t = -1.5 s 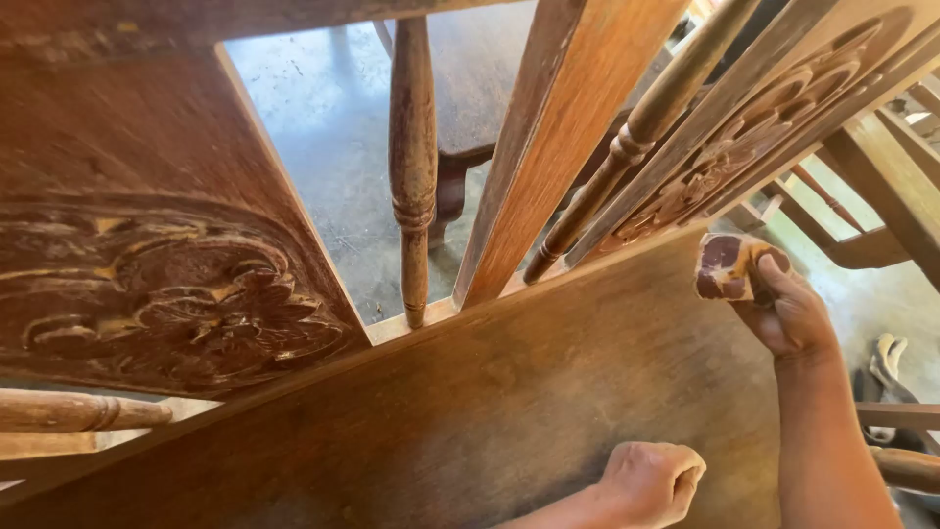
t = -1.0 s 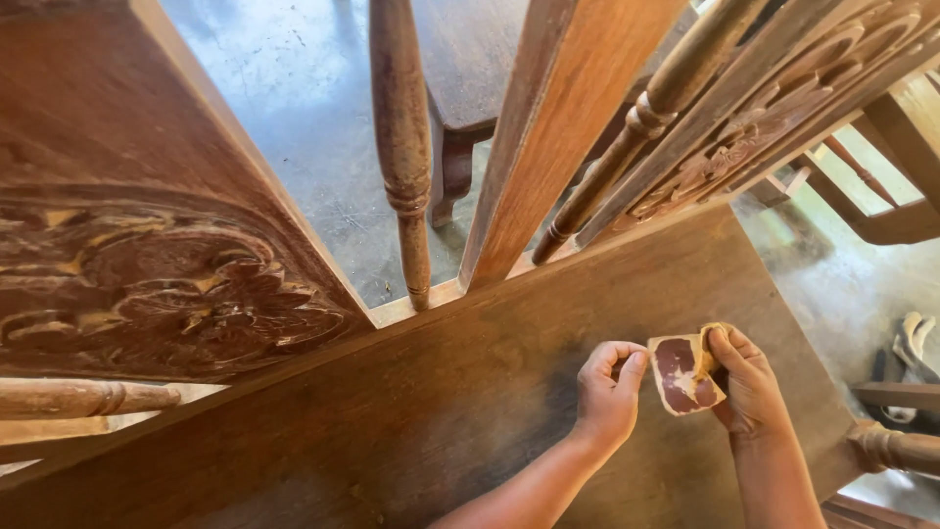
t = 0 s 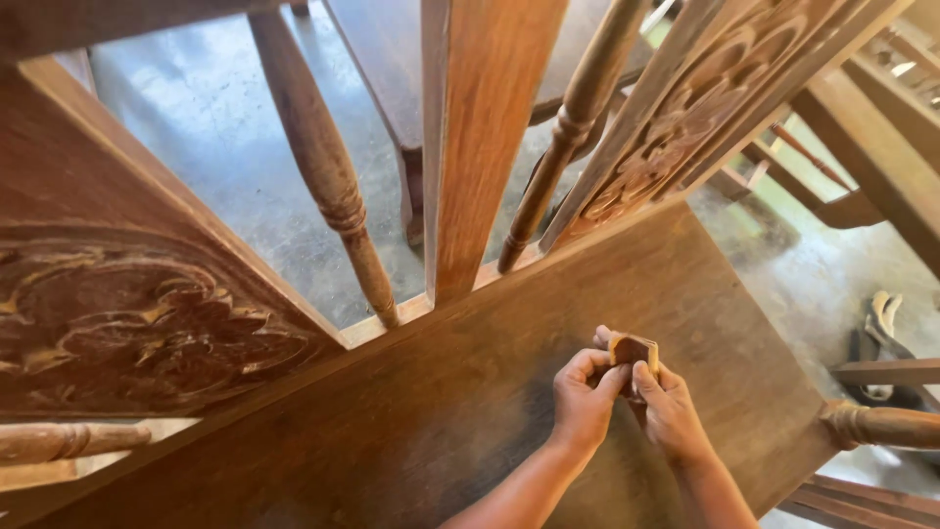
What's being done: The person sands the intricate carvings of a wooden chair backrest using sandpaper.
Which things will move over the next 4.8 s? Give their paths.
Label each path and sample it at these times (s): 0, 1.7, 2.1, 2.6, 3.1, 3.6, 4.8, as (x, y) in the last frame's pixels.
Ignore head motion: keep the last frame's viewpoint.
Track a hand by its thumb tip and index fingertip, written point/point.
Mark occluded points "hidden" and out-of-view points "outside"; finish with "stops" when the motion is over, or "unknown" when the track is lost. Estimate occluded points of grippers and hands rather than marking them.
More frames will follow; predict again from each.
worn maroon and yellow sandpaper: (634, 354) (796, 88) (806, 63) (818, 34) (793, 82) (821, 82) (642, 277)
left hand: (626, 370)/(623, 369) (627, 382)/(629, 378) (620, 383)/(624, 380) (617, 385)/(623, 381) (618, 387)/(625, 384) (622, 390)/(628, 385) (588, 367)/(597, 360)
right hand: (636, 366)/(611, 341) outside outside outside/(805, 4) (864, 69)/(796, 103) (886, 41)/(835, 51) (671, 277)/(668, 271)

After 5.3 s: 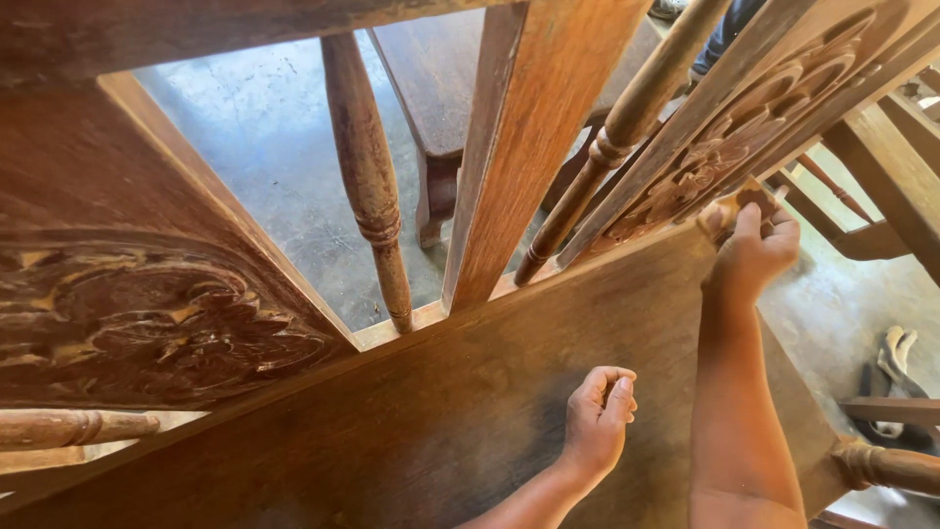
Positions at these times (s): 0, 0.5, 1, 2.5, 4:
worn maroon and yellow sandpaper: (731, 210) (718, 205) (714, 217) (698, 212) (713, 204)
left hand: (626, 385)/(634, 383) (629, 387)/(636, 387) (633, 388)/(639, 387) (639, 399)/(644, 390) (657, 426)/(664, 421)
right hand: (754, 205)/(762, 202) (749, 181)/(739, 179) (735, 201)/(723, 192) (694, 231)/(691, 243) (705, 234)/(689, 217)

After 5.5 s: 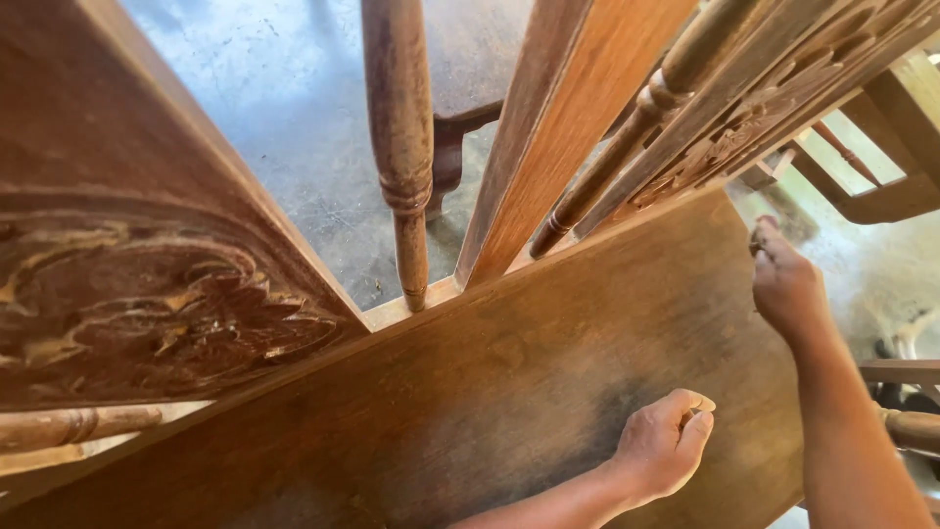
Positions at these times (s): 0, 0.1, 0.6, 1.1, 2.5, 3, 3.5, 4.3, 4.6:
worn maroon and yellow sandpaper: (762, 232) (748, 227) (700, 193) (700, 187) (708, 186) (707, 210) (775, 158) (814, 115) (721, 187)
left hand: (701, 420)/(705, 415) (703, 422)/(705, 415) (701, 424)/(711, 419) (700, 423)/(708, 419) (707, 426)/(716, 422) (702, 420)/(713, 420) (707, 429)/(712, 428) (702, 432)/(712, 432) (707, 433)/(716, 435)
right hand: (763, 254)/(759, 222) (738, 255)/(732, 256) (708, 226)/(685, 193) (705, 211)/(691, 199) (712, 212)/(707, 209) (721, 240)/(694, 196) (762, 168)/(795, 129) (833, 104)/(861, 72) (723, 184)/(709, 203)

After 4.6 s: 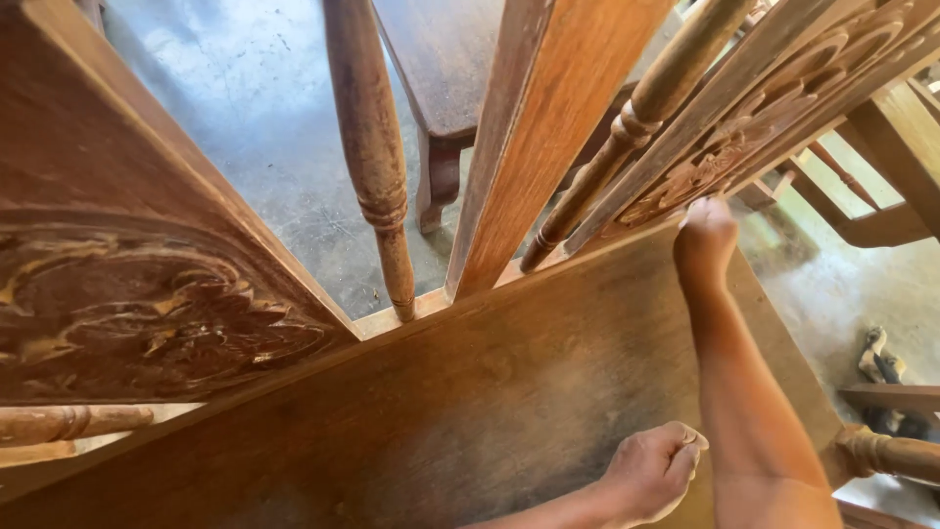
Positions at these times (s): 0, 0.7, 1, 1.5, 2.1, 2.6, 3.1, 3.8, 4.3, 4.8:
worn maroon and yellow sandpaper: (702, 206) (827, 111) (744, 169) (730, 172) (775, 148) (801, 143) (817, 132) (783, 121) (670, 418) outside
left hand: (688, 449)/(698, 451) (685, 454)/(696, 459) (681, 452)/(691, 459) (680, 453)/(685, 461) (683, 458)/(695, 467) (681, 450)/(694, 459) (672, 449)/(685, 455) (659, 458)/(666, 468) (563, 491)/(577, 464) outside
right hand: (704, 203)/(690, 221) (858, 90)/(834, 91) (763, 148)/(765, 135) (725, 184)/(722, 192) (783, 135)/(830, 102) (811, 156)/(814, 105) (840, 145)/(858, 74) (774, 100)/(844, 51) (710, 421)/(669, 423) outside

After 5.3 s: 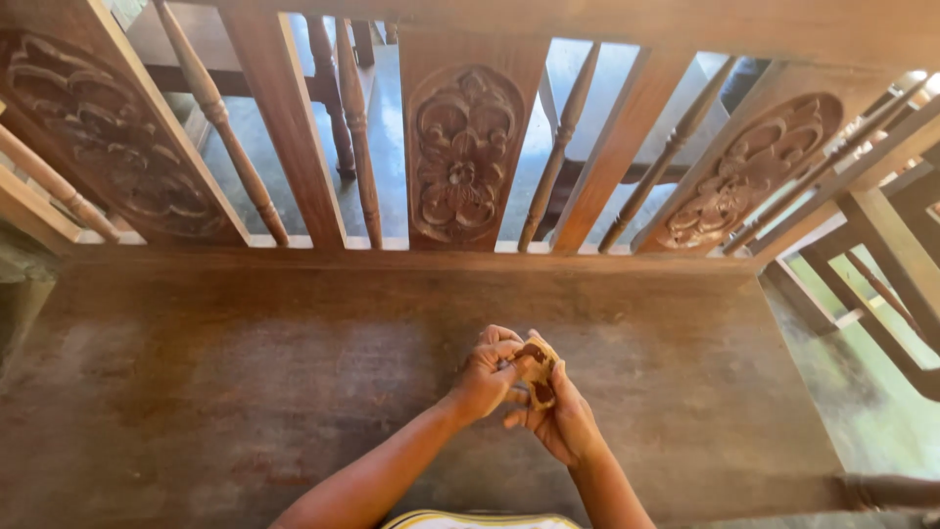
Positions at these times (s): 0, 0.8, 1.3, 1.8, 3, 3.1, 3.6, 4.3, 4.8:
worn maroon and yellow sandpaper: (538, 370) (526, 126) (504, 176) (499, 181) (517, 137) (488, 172) (488, 138) (493, 163) (471, 157)
left hand: (528, 364)/(531, 361) (521, 320)/(529, 314) (525, 332)/(533, 322) (533, 329)/(540, 324) (535, 332)/(544, 328) (535, 326)/(542, 323) (533, 339)/(540, 338) (535, 334)/(541, 339) (543, 339)/(551, 339)
right hand: (560, 363)/(529, 337) (509, 141)/(516, 132) (503, 190)/(499, 158) (496, 192)/(495, 168) (512, 145)/(514, 118) (478, 185)/(477, 158) (479, 156)/(479, 121) (485, 182)/(485, 150) (462, 167)/(458, 142)

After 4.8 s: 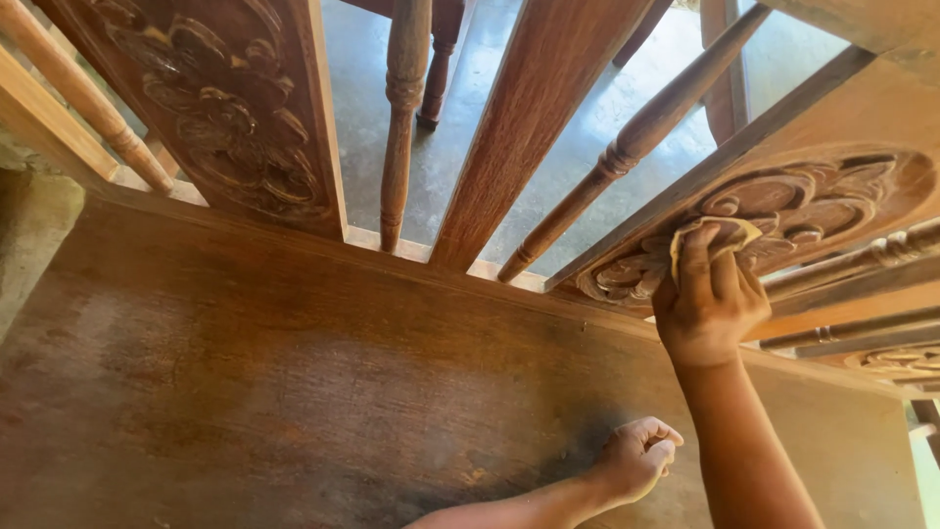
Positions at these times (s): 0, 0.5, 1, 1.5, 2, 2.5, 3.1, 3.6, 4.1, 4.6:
worn maroon and yellow sandpaper: (714, 240) (714, 241) (717, 254) (712, 233) (714, 234) (744, 279) (678, 281) (674, 290) (676, 289) (640, 322)
left hand: (667, 447)/(676, 448) (666, 450)/(675, 451) (667, 448)/(677, 454) (667, 448)/(677, 454) (666, 445)/(677, 449) (667, 444)/(677, 452) (667, 442)/(679, 447) (669, 447)/(680, 453) (653, 454)/(650, 477) (591, 354)/(597, 334)
right hand: (685, 244)/(703, 214) (695, 256)/(693, 221) (709, 267)/(701, 238) (694, 239)/(692, 211) (704, 253)/(696, 219) (741, 282)/(732, 263) (676, 294)/(668, 266) (668, 293)/(664, 274) (663, 301)/(674, 268) (670, 330)/(641, 336)

